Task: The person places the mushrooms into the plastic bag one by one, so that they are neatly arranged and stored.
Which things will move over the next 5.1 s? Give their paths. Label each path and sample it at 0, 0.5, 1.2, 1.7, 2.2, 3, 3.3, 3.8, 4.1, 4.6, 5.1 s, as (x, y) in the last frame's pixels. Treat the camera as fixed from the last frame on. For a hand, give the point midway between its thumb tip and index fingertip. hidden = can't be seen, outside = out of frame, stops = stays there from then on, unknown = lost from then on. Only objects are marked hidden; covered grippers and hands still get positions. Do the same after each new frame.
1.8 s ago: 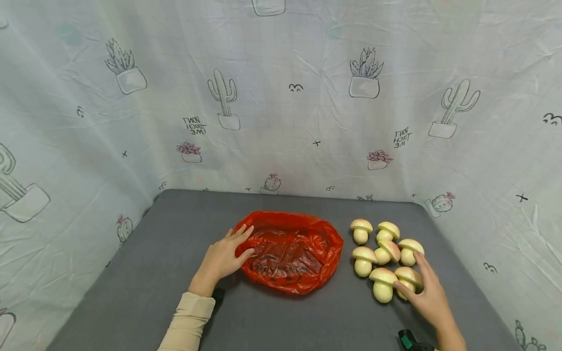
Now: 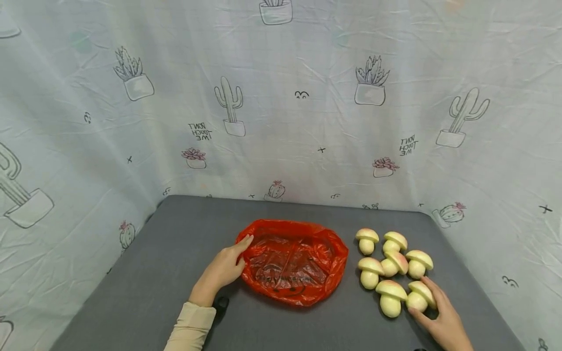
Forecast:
cream toy mushroom: (419, 296) (421, 295) (422, 287) (395, 272) (352, 255) (299, 238) (287, 236) (272, 241) (268, 242) (263, 246) (261, 245)
right hand: (414, 293) (420, 291) (422, 283) (396, 273) (353, 256) (295, 237) (281, 235) (263, 239) (258, 242) (253, 246) (254, 244)

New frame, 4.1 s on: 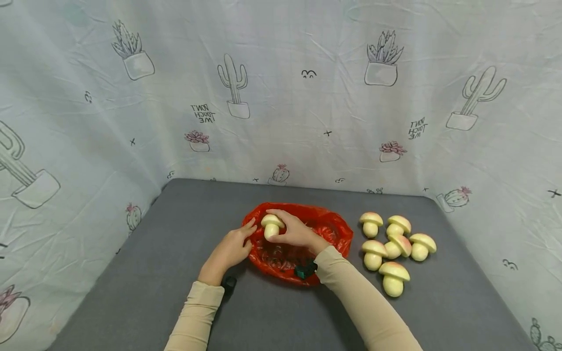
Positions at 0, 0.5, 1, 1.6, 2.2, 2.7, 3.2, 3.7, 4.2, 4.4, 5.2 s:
right hand: (263, 226) (258, 230) (259, 228) (260, 228) (274, 224) (308, 226) (359, 241) (408, 264) (405, 273) (403, 276) (396, 280)

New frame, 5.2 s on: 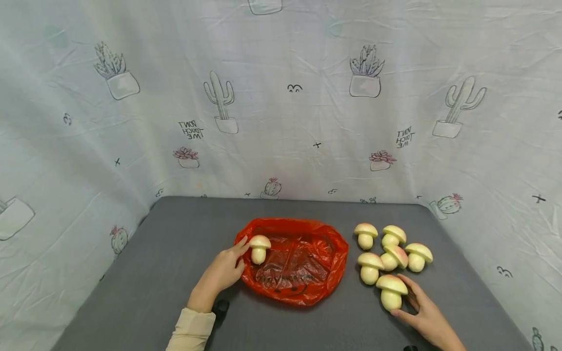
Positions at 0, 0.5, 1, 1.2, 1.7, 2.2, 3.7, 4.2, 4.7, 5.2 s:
cream toy mushroom: (392, 292) (393, 291) (397, 289) (397, 289) (396, 283) (375, 277) (295, 237) (288, 237) (279, 241) (281, 244)
right hand: (394, 292) (394, 292) (400, 290) (401, 289) (401, 284) (379, 278) (296, 237) (287, 237) (278, 241) (278, 245)

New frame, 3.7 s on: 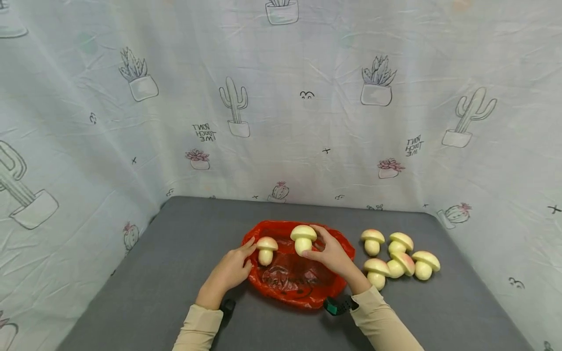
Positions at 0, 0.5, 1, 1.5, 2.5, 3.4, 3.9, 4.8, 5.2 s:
cream toy mushroom: (303, 239) (296, 239) (287, 243) stops
right hand: (304, 240) (294, 239) (286, 243) (285, 247) (290, 246) (316, 243) (351, 244) (375, 272) (375, 274)

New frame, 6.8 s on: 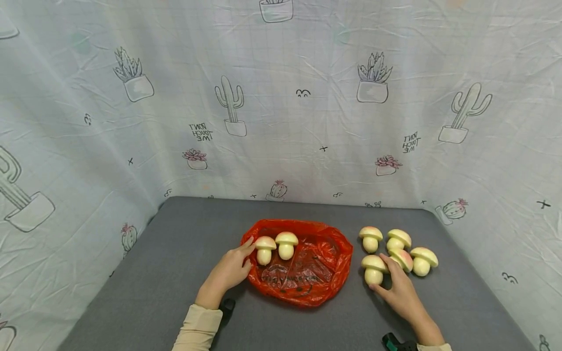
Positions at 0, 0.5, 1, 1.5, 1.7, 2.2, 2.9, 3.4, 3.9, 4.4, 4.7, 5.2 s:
cream toy mushroom: (374, 270) (373, 268) (367, 262) (350, 248) (342, 244) (323, 240) (311, 240) (308, 243) stops
right hand: (374, 272) (374, 270) (369, 264) (352, 250) (343, 246) (322, 242) (309, 240) (306, 243) (305, 244) (306, 244) (310, 241) (336, 241)

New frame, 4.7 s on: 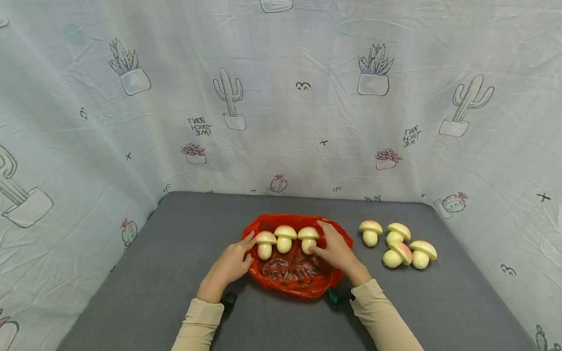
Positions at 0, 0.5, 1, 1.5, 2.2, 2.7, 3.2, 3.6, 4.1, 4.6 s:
right hand: (311, 236) (336, 235) (360, 241) (402, 237) (427, 247) (428, 251) (426, 254) (427, 255) (430, 258) (434, 256)

